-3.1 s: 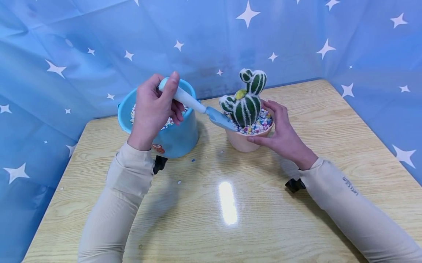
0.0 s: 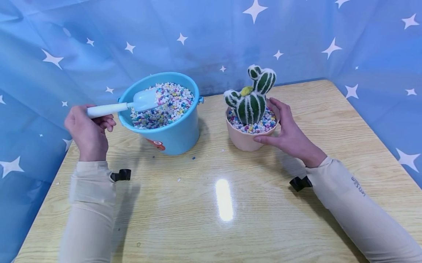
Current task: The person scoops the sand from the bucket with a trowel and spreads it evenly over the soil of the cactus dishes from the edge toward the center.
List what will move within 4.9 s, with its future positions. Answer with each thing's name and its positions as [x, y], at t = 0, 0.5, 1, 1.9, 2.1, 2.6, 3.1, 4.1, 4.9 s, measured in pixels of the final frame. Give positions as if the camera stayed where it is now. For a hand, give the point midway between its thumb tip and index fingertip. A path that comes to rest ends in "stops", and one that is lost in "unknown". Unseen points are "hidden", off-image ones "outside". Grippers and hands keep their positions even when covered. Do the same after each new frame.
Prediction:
light blue plastic trowel: [125, 107] [134, 102] [141, 102] [170, 99] [176, 100] [188, 104] [199, 105] [204, 103] [159, 90]
left hand: [97, 107] [104, 101] [111, 100] [138, 92] [143, 92] [159, 89] [173, 84] [184, 81] [131, 73]

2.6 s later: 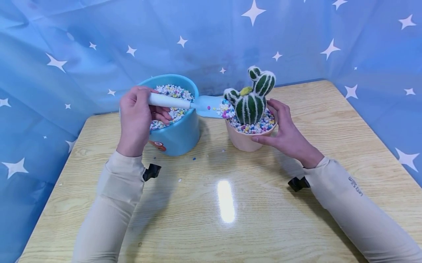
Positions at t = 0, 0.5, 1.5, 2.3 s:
light blue plastic trowel: [188, 104] [199, 106] [202, 104] [159, 92]
left hand: [159, 91] [173, 85] [184, 82] [132, 75]

